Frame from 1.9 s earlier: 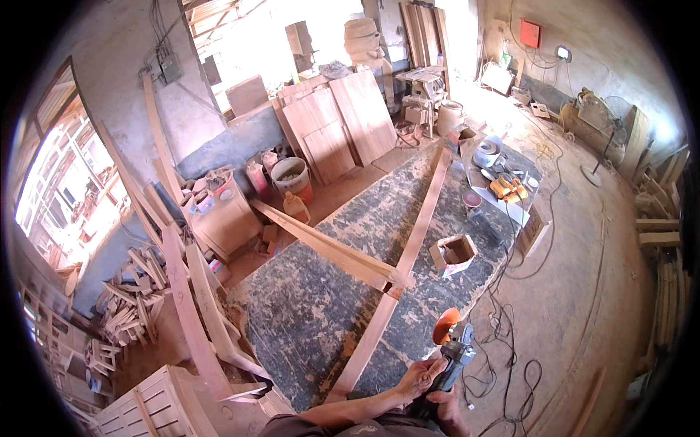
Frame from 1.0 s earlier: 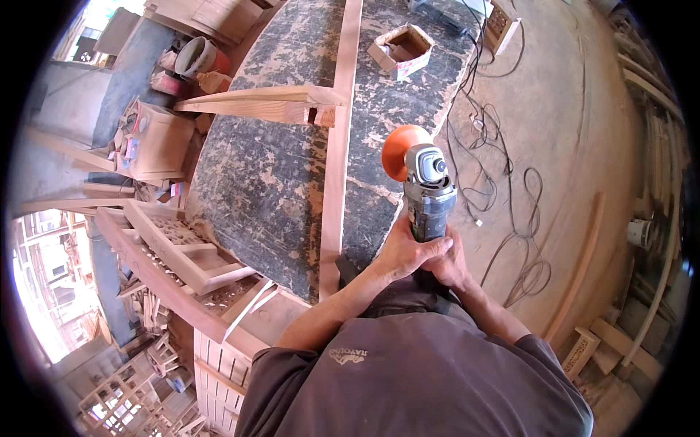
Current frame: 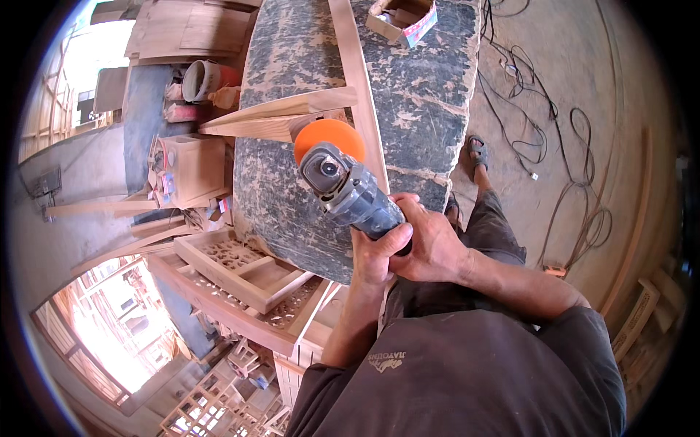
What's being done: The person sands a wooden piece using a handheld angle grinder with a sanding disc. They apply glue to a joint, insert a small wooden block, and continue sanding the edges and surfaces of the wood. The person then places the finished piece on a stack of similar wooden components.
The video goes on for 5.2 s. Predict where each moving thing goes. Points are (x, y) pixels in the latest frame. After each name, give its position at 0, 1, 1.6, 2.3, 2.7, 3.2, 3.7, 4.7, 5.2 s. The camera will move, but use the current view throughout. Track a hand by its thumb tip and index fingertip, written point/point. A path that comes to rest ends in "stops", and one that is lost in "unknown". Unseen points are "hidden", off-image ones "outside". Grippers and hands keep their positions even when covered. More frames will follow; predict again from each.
angle grinder with orange sanding disc: (353, 194) (347, 185) (340, 190) (335, 183) (337, 181) (329, 175) (329, 171) (332, 165) (381, 173)
left hand: (406, 229)/(402, 196) (392, 225)/(390, 190) (385, 228)/(385, 195) (381, 221)/(379, 187) (382, 219)/(382, 186) (378, 213)/(378, 181) (376, 208)/(375, 178) (378, 201)/(378, 171) (423, 215)/(415, 186)
right hand: (389, 253)/(390, 203) (373, 251)/(380, 197) (368, 250)/(375, 199) (362, 245)/(369, 190) (364, 243)/(372, 190) (359, 241)/(364, 185) (358, 236)/(365, 180) (355, 232)/(361, 182) (398, 248)/(402, 196)

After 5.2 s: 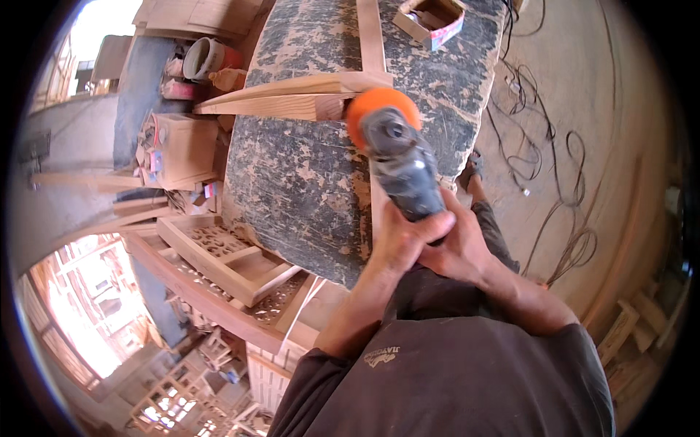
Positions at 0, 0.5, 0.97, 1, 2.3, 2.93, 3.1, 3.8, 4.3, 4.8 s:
angle grinder with orange sanding disc: (402, 166) (410, 163) (419, 164) (424, 167) (491, 178) (502, 172) (500, 166) (497, 132) (493, 122) (503, 137)
curved wooden piece with notched end: (291, 97) (291, 97) (291, 97) (291, 97) (291, 97) (283, 100) (276, 118) (268, 158) (279, 149) (281, 151)
left hand: (444, 213)/(435, 184) (455, 215)/(447, 191) (462, 211)/(457, 197) (464, 213)/(459, 199) (365, 172)/(368, 159) (279, 108)/(282, 99) (274, 128)/(279, 106) (277, 172)/(284, 142) (271, 182)/(301, 174) (275, 142)/(280, 131)
right hand: (412, 245)/(420, 192) (420, 245)/(426, 189) (425, 243)/(430, 196) (426, 244)/(431, 197) (486, 242)/(488, 208) (500, 231)/(499, 205) (503, 222)/(501, 198) (530, 215)/(519, 175) (524, 296)/(528, 160) (513, 264)/(512, 173)

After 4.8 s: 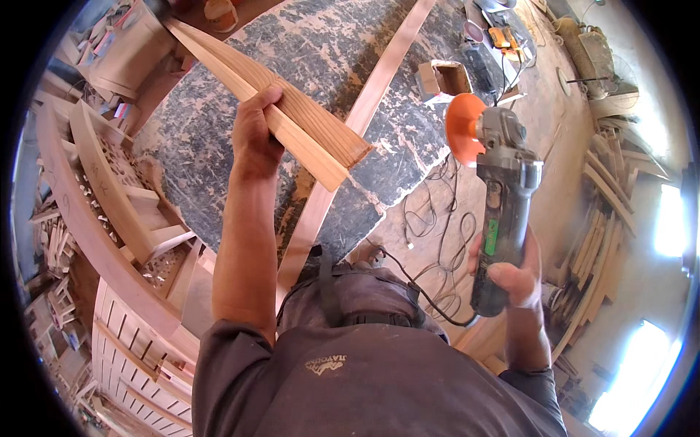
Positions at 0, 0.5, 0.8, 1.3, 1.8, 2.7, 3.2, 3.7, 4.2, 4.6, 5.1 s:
angle grinder with orange sanding disc: (504, 191) (483, 223) (508, 232) (504, 262) (466, 278) (455, 273) (443, 270) (441, 263) (446, 260) stops
curved wooden piece with notched end: (273, 101) (250, 86) (291, 118) (324, 161) (322, 170) (335, 182) (350, 194) (353, 195) stops
left hand: (276, 88)/(281, 83) (287, 85)/(285, 83) (336, 126)/(334, 122) (360, 183)/(354, 179) (357, 185)/(315, 178) (359, 192)/(318, 184) (363, 192)/(337, 180) (366, 189)/(348, 182) stops
right hand: (495, 269)/(487, 215) (479, 280)/(474, 240) (502, 278)/(495, 246) (497, 302)/(494, 273) (464, 316)/(467, 291) (452, 311)/(454, 286) (445, 306)/(448, 278) (444, 301)/(446, 273) stops

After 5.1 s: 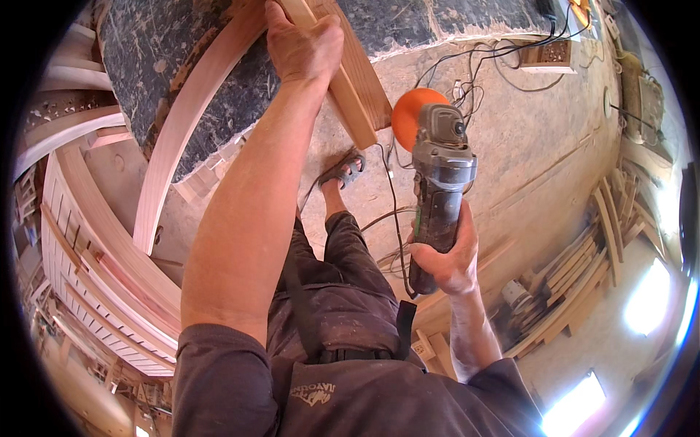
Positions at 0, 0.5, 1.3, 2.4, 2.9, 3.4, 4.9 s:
angle grinder with orange sanding disc: (441, 177) (445, 171) (431, 168) (428, 169) (418, 150) (471, 216) (551, 232)
right hand: (418, 243)/(435, 204) (420, 237)/(434, 199) (411, 237)/(426, 196) (413, 240)/(427, 197) (405, 222)/(420, 178) (449, 271)/(460, 233) (522, 282)/(525, 237)

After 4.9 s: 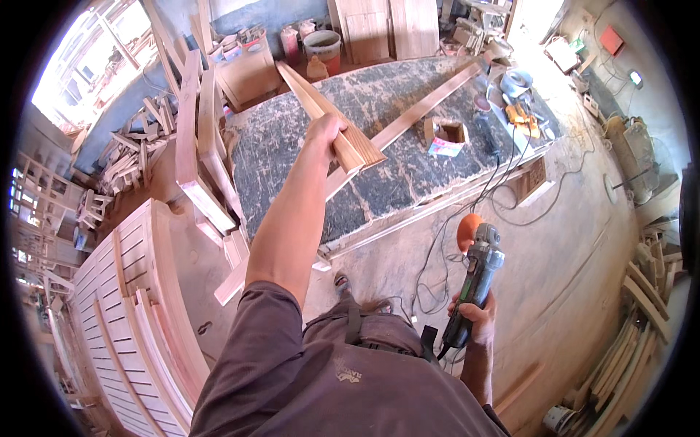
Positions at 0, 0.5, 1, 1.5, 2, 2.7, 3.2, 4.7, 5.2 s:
angle grinder with orange sanding disc: (478, 273) (451, 242) (427, 205) (415, 188) (397, 184) (390, 137) (367, 125) (356, 137) (368, 139)
curved wooden piece with notched end: (326, 116) (318, 106) (339, 111) (339, 111) (339, 111) (339, 111) (337, 119) (350, 103) (342, 106)
left hand: (345, 121)/(341, 123) (348, 110)/(327, 110) (389, 184)/(401, 197) (402, 179)/(417, 190) (382, 183)/(394, 185) (398, 176)/(330, 137) (392, 166)/(328, 146) (368, 142)/(315, 149) (355, 129)/(323, 145)
right hand: (464, 305)/(468, 287) (440, 275)/(443, 257) (421, 230)/(419, 216) (421, 207)/(407, 194) (408, 200)/(392, 189) (386, 164)/(398, 133) (374, 150)/(362, 128) (377, 164)/(358, 147) (383, 162)/(373, 132)

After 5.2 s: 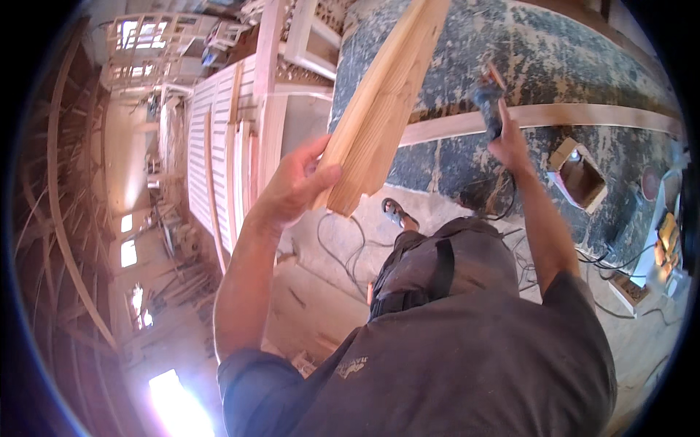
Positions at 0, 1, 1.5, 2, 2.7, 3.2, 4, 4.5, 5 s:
angle grinder with orange sanding disc: (490, 104) (467, 279) (419, 334) (409, 355) (364, 338) (346, 334) (344, 241) (340, 266) (335, 266)
curved wooden piece with notched end: (385, 101) (323, 99) (356, 145) (386, 197) (364, 233) (364, 233) (389, 194) stops
left hand: (344, 170)/(348, 140) (291, 157)/(308, 153) (343, 239)/(360, 225) (370, 254)/(382, 252) (351, 338)/(361, 338) (342, 323)/(353, 331) (384, 181)/(412, 191) stops
right hand: (491, 141)/(501, 99) (431, 313)/(487, 278) (391, 362)/(410, 328) (391, 375)/(406, 349) (341, 342)/(360, 332) (317, 333)/(339, 326) (313, 242)/(336, 244) (313, 257)/(332, 263) (310, 258)/(328, 263)

